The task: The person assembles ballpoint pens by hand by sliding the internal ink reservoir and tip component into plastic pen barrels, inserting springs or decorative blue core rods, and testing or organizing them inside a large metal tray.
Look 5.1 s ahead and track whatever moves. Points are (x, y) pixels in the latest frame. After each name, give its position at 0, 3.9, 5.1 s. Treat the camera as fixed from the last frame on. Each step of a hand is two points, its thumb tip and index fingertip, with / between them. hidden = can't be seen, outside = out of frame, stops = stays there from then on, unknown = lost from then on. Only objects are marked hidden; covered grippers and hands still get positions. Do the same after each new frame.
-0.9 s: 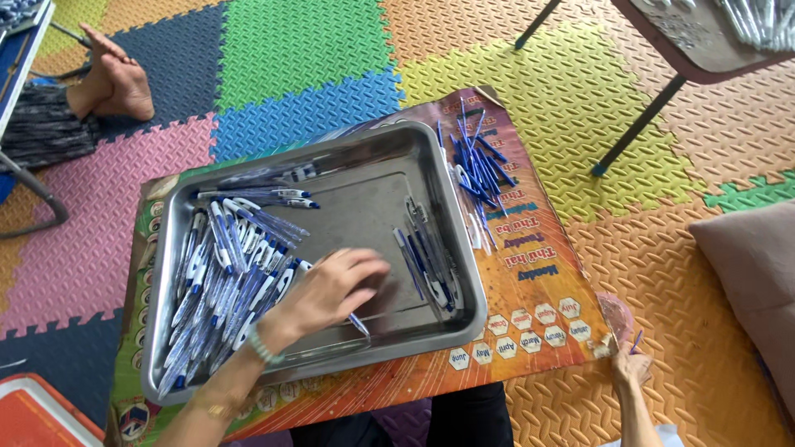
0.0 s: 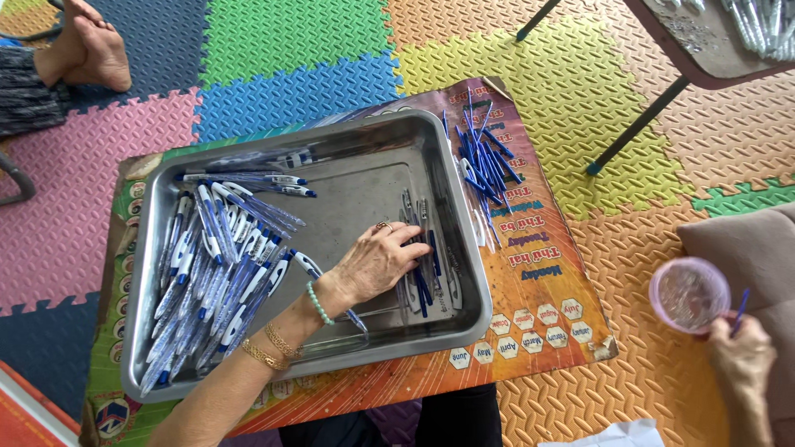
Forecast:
round pink plastic container: (689, 294) hidden (555, 303)
thin blue ink refill: (739, 313) hidden (605, 298)
empty clear pen barrel: (406, 267) (342, 303) (404, 287)
left hand: (414, 262)/(426, 250) (290, 315)/(291, 297) (394, 261)/(389, 260)

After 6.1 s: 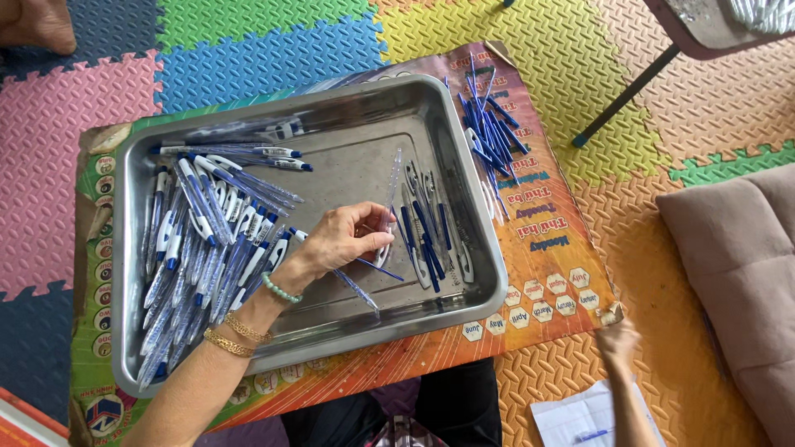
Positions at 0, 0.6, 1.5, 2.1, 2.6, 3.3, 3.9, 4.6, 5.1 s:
thin blue ink refill: hidden (702, 279) (371, 301) (370, 216) (398, 226) (418, 194) (412, 216) (419, 213) (419, 222)
clear pen with white clip and blue button: hidden hidden (267, 189) (275, 217) (353, 209) (332, 230) (345, 234) (348, 243) (351, 245)
clear pen with white clip and blue button: (337, 269) (337, 269) (335, 244) (343, 247) (343, 247) (343, 247) hidden hidden hidden
empty clear pen barrel: (390, 211) (368, 220) hidden hidden hidden hidden hidden hidden hidden
left hand: (392, 243)/(394, 226) (371, 240)/(374, 207) (262, 201)/(271, 202) (269, 223)/(286, 209) (346, 229)/(339, 176) (339, 228)/(351, 211) (348, 239)/(353, 209) (352, 245)/(357, 219) (355, 247)/(357, 221)
right hand: (601, 321)/(608, 328) (694, 272)/(661, 273) (342, 290)/(327, 280) (351, 209)/(330, 224) (351, 214)/(347, 206) (375, 209)/(378, 199) (350, 230)/(365, 219) (356, 229)/(370, 221) (361, 231)/(371, 227)

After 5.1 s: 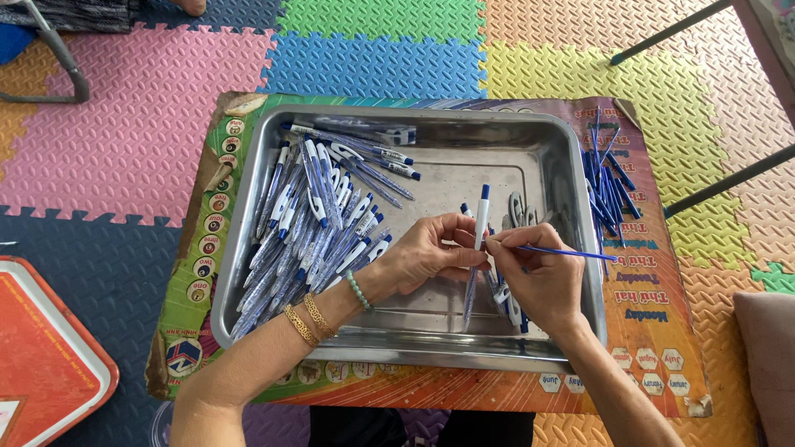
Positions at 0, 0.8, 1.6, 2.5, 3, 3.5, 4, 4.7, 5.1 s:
thin blue ink refill: (558, 252) (566, 259) (558, 261) (556, 237) (555, 240) (547, 236) (548, 241) (547, 243) (554, 235)
clear pen with white clip and blue button: (477, 256) (475, 251) (476, 259) (458, 264) (464, 264) (476, 263) (479, 264) stops
left hand: (485, 259)/(485, 235) (484, 253)/(492, 232) (486, 264)/(485, 236) (488, 264)/(482, 234) (492, 267)/(484, 239) (494, 261)/(479, 238) (496, 263)/(483, 235) (456, 185)/(457, 191) (455, 181)/(456, 187)

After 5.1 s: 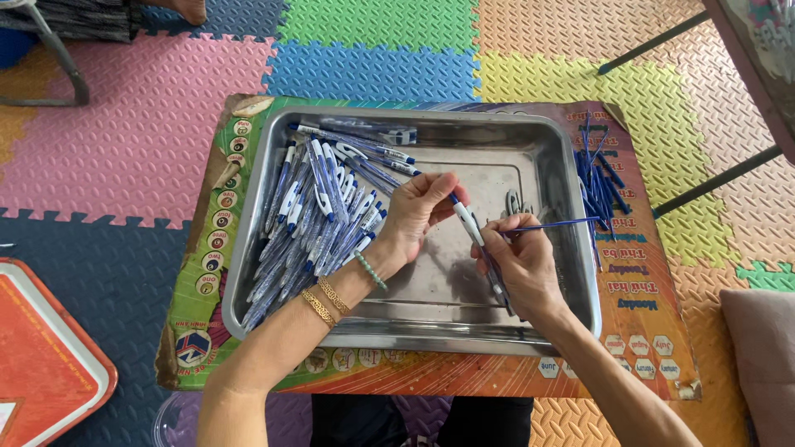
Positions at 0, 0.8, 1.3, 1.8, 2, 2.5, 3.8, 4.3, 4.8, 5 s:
thin blue ink refill: (548, 225) (515, 236) (599, 220) (517, 211) (463, 221) (548, 224) (550, 194) (491, 223) (573, 212) (568, 223)
clear pen with white clip and blue button: (482, 251) (511, 247) (550, 252) (486, 230) (486, 230) (486, 230) hidden hidden hidden hidden
clear pen with white clip and blue button: hidden hidden hidden hidden hidden hidden (506, 204) (498, 240) (479, 236) (481, 243)
short blue pen plunger: hidden (479, 250) (461, 279) (461, 279) (461, 279) (461, 279) hidden hidden hidden hidden
thin blue ink refill: hidden hidden (465, 236) (471, 239) (473, 252) (478, 284) hidden hidden hidden hidden
left hand: (455, 175)/(456, 182) (489, 263)/(501, 237) (445, 228)/(448, 226) (443, 226)/(447, 230) (450, 229)/(457, 231) (451, 212)/(468, 202) (474, 255)/(484, 254) (485, 233)/(491, 220) (476, 215)/(488, 211) (480, 226)/(491, 213)
right hand: (488, 235)/(505, 229) (524, 254)/(536, 256) (557, 254)/(563, 253) (490, 246)/(494, 240) (483, 253)/(484, 252) (526, 264)/(525, 258) (517, 213)/(499, 213) (482, 261)/(481, 264) (522, 239)/(513, 233) (516, 231)/(521, 222)

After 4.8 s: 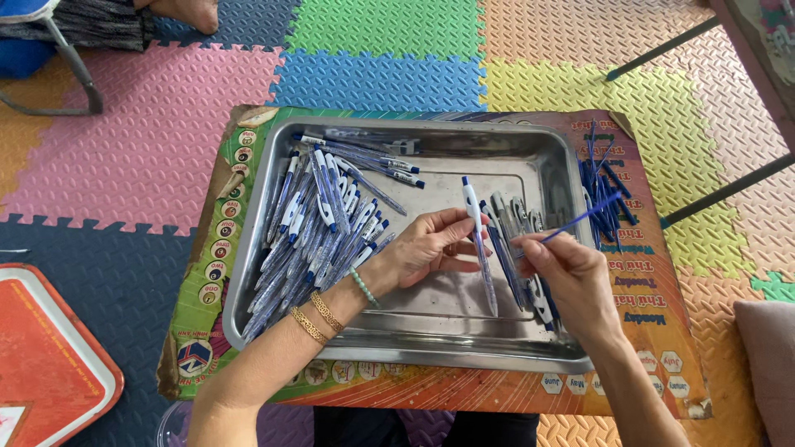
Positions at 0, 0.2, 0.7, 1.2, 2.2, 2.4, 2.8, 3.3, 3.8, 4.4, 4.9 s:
thin blue ink refill: (575, 221) (570, 232) (567, 251) (566, 251) (575, 257) (572, 254) (574, 254) (565, 244) (561, 250) (564, 241) (555, 249)
clear pen with white clip and blue button: (479, 245) (482, 251) (483, 253) (485, 259) (487, 262) (488, 263) (491, 267) (501, 272) (500, 279) (514, 280) (502, 283)
left hand: (477, 223)/(489, 219) (481, 235)/(492, 221) (485, 255)/(497, 227) (490, 263)/(498, 232) (490, 263)/(499, 231) (493, 265)/(500, 228) (499, 268)/(500, 236) (480, 210)/(492, 223) (471, 208)/(469, 220) (474, 204)/(480, 215) (471, 209)/(462, 223)
right hand: (523, 249)/(514, 242) (517, 241)/(522, 231) (503, 248)/(516, 244) (498, 253)/(520, 247) (504, 252)/(529, 249) (503, 252)/(526, 249) (502, 249)/(522, 248) (500, 249)/(522, 244) (497, 262)/(518, 253) (506, 256)/(526, 249) (493, 265)/(512, 257)

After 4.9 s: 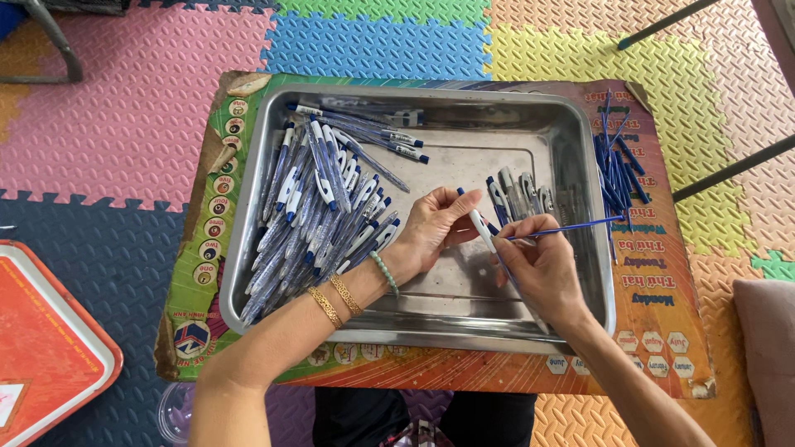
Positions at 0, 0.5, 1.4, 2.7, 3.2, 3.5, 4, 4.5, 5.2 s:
thin blue ink refill: (564, 228) (542, 224) (594, 205) (521, 204) (557, 192) (561, 191) (541, 204) (567, 208) (568, 216)
clear pen with white clip and blue button: (506, 263) (551, 276) (539, 257) hidden hidden hidden hidden hidden hidden
clear pen with white clip and blue button: hidden hidden hidden (429, 148) (498, 196) (499, 182) (480, 212) (476, 223) (477, 221)
short blue pen plunger: hidden (475, 235) (435, 239) hidden hidden hidden hidden hidden hidden
left hand: (475, 186)/(465, 200) (493, 224)/(492, 207) (418, 176)/(426, 186) (441, 154)/(442, 140) (489, 250)/(506, 249) (486, 210)/(474, 179) (476, 198)/(485, 180) (476, 213)/(486, 184) (480, 227)/(485, 186)
right hand: (497, 245)/(518, 237) (550, 257)/(557, 264) (538, 231)/(548, 221) (479, 236)/(484, 232) (516, 190)/(527, 187) (506, 194)/(522, 193) (484, 223)/(503, 215) (503, 210)/(518, 208) (500, 215)/(514, 212)

